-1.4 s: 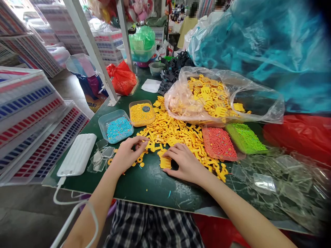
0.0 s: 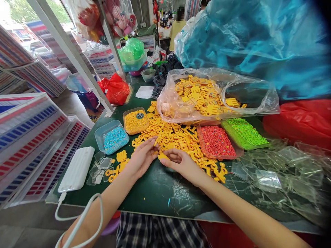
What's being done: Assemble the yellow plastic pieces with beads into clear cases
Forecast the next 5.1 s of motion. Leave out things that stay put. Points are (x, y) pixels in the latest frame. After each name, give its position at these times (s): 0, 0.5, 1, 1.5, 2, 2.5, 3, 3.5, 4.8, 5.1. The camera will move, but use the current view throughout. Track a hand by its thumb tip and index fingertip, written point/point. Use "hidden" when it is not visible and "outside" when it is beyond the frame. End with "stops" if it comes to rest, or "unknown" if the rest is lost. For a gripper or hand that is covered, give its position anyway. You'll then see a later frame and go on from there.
yellow slotted plastic piece with ring handle: (163, 156) (177, 140) (161, 165) stops
small yellow plastic piece: (157, 143) (165, 117) hidden hidden hidden hidden hidden hidden hidden hidden
left hand: (158, 139)/(158, 138) (163, 118)/(165, 116) (158, 163)/(155, 166) (159, 160)/(156, 159) (142, 122)/(143, 120) (143, 117)/(140, 118) (143, 125)/(139, 125) (153, 133)/(151, 135) (164, 158)/(167, 157) (146, 131)/(146, 135)
right hand: (159, 162)/(162, 156) (171, 147)/(173, 138) (159, 174)/(161, 161) (161, 170)/(164, 161) (161, 169)/(163, 159) (161, 169)/(163, 158) (161, 169)/(164, 159) stops

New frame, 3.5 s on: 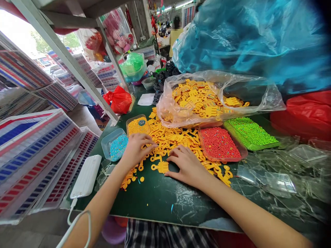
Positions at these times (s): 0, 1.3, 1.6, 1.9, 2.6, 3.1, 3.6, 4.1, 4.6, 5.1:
left hand: (153, 139)/(152, 141) (166, 164)/(169, 163) (147, 138)/(148, 142) (126, 124)/(128, 125) (128, 151)/(125, 152) (135, 144)/(134, 146) (166, 168)/(165, 167) (163, 162)/(164, 162) (167, 166)/(164, 168) (165, 167)/(163, 167)
right hand: (165, 175)/(167, 163) (165, 174)/(168, 166) (165, 175)/(168, 165) (165, 175)/(168, 164) (165, 175)/(167, 166) (165, 176)/(166, 165) (166, 174)/(169, 170) (166, 175)/(170, 170) (166, 174)/(168, 170) (166, 175)/(167, 169)

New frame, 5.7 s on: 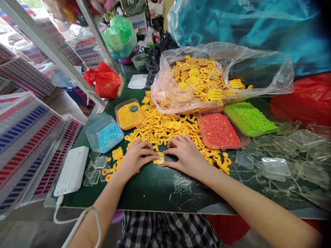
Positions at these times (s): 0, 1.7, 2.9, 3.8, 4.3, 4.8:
left hand: (160, 156)/(158, 157) (226, 139)/(224, 131) (161, 161)/(161, 161) (159, 164)/(158, 163) (155, 160)/(155, 159) (157, 161)/(158, 157)
right hand: (161, 165)/(163, 155) (162, 170)/(166, 161) (168, 167)/(169, 168) (209, 130)/(207, 127) unknown

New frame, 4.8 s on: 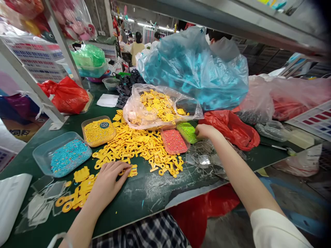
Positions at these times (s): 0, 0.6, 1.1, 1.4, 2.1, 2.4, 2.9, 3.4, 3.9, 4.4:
left hand: (131, 170)/(131, 169) (124, 169)/(126, 169) (127, 171)/(129, 169) (127, 171)/(129, 168) (127, 171)/(129, 169) (127, 171)/(129, 169) (127, 171)/(129, 169) (128, 172)/(129, 172) (132, 176)/(130, 178) (131, 176)/(131, 178)
right hand: (194, 136)/(196, 134) (192, 131)/(193, 131) (131, 172)/(134, 172) (132, 172)/(135, 172) (130, 178)/(133, 177) (131, 177)/(133, 177) (131, 178)/(135, 176) (136, 166)/(142, 168) (148, 169)/(150, 168) (149, 172)/(151, 173)

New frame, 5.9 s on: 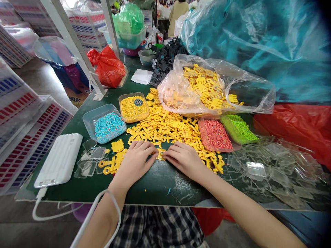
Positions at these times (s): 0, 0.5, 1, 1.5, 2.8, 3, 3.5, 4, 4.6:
clear square plastic case: hidden hidden hidden hidden hidden hidden (248, 164) (248, 164) (199, 162)
left hand: (158, 153)/(157, 155) (159, 156)/(163, 156) (156, 151)/(158, 152) (154, 150)/(155, 146) (159, 156)/(157, 158) (161, 156)/(158, 155) (112, 121)/(110, 123) (114, 124)/(110, 127) (159, 151)/(161, 142)
right hand: (164, 157)/(164, 157) (224, 124)/(222, 126) unknown

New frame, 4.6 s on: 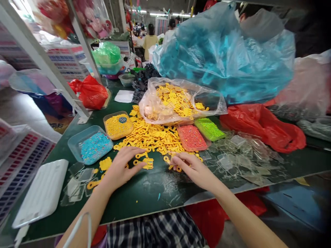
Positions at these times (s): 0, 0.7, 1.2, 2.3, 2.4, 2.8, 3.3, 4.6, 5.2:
yellow slotted plastic piece with ring handle: (148, 163) (147, 166) (147, 166) (148, 167) (148, 167) (147, 167) (147, 164) (150, 141) hidden
clear square plastic case: (175, 163) (148, 159) (148, 162) (148, 164) (148, 163) (148, 164) (147, 166) (147, 142) hidden
left hand: (143, 160)/(144, 152) (146, 156)/(151, 148) (148, 169)/(150, 157) (148, 170)/(148, 159) (148, 170)/(148, 159) (148, 171)/(147, 162) (145, 172)/(146, 163) (142, 149)/(141, 146) (143, 146)/(143, 146)
right hand: (173, 158)/(173, 170) (145, 156)/(149, 160) (152, 164)/(151, 156) (151, 167)/(154, 162) (152, 167)/(154, 162) (150, 169)/(153, 163) (144, 166)/(150, 160) (155, 141)/(154, 142) (152, 165)/(157, 162)

